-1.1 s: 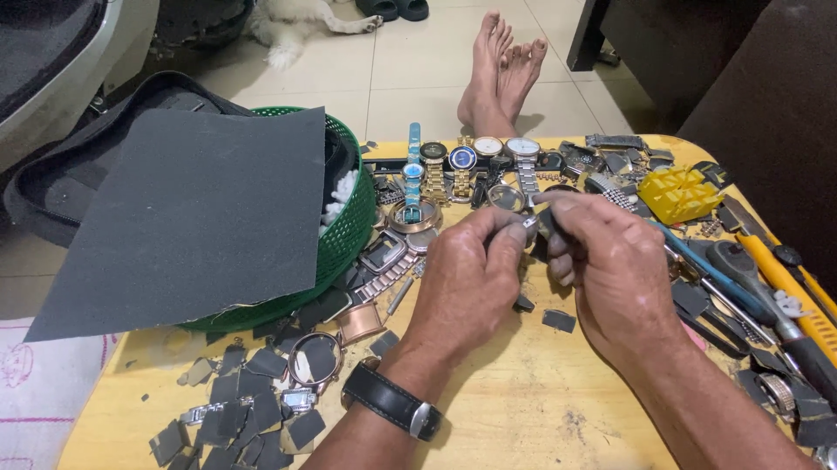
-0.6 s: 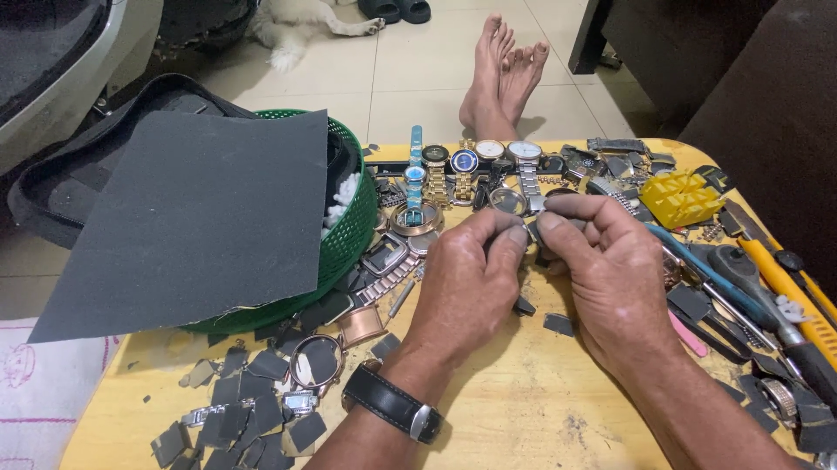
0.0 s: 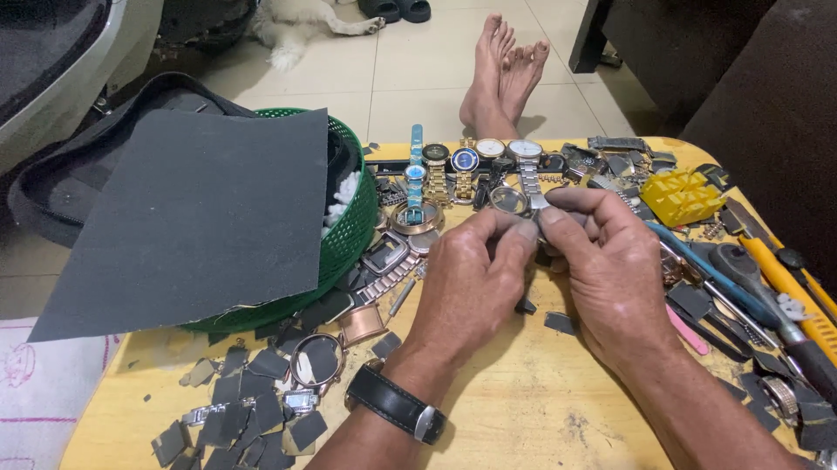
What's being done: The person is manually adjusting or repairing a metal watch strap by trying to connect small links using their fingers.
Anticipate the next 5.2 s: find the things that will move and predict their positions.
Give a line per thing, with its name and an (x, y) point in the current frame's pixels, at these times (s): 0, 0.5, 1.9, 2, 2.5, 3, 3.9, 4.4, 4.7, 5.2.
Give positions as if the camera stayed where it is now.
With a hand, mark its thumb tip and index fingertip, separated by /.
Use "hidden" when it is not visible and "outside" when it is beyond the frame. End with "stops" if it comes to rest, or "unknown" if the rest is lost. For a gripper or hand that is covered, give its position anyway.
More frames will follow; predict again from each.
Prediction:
small folded dark sandpaper piece: (541, 231) (540, 228) (537, 233) (541, 228) (541, 236) (542, 227) (548, 226) (544, 227) (573, 218) (553, 227)
right hand: (549, 222)/(548, 197) (548, 226)/(534, 198) (544, 225)/(539, 203) (548, 224)/(543, 200) (552, 226)/(545, 202) (550, 222)/(542, 203) (552, 216)/(552, 198) (549, 217)/(548, 202) (584, 201)/(585, 188) (556, 216)/(555, 200)

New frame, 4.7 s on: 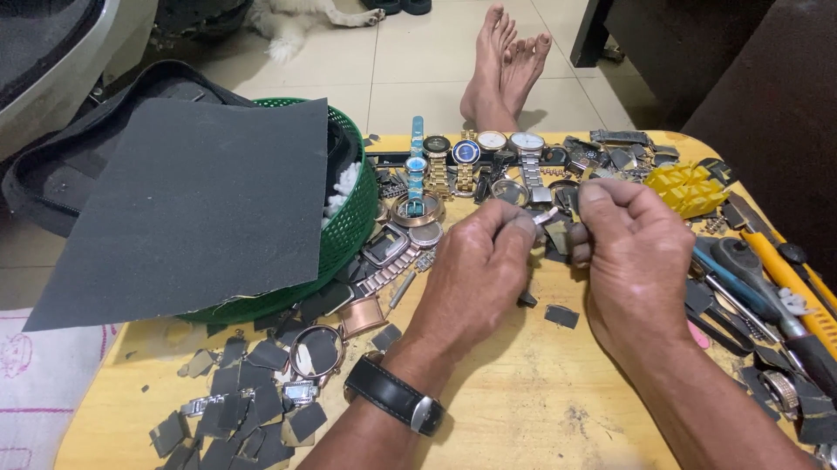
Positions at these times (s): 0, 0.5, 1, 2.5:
small folded dark sandpaper piece: (577, 214) (556, 223) (548, 228) (549, 221)
left hand: (523, 226)/(535, 244) (532, 241)/(547, 250) (523, 234)/(538, 236) (526, 235)/(544, 242)
right hand: (588, 197)/(589, 183) (559, 211)/(559, 195) (554, 219)/(554, 201) (552, 205)/(548, 194)

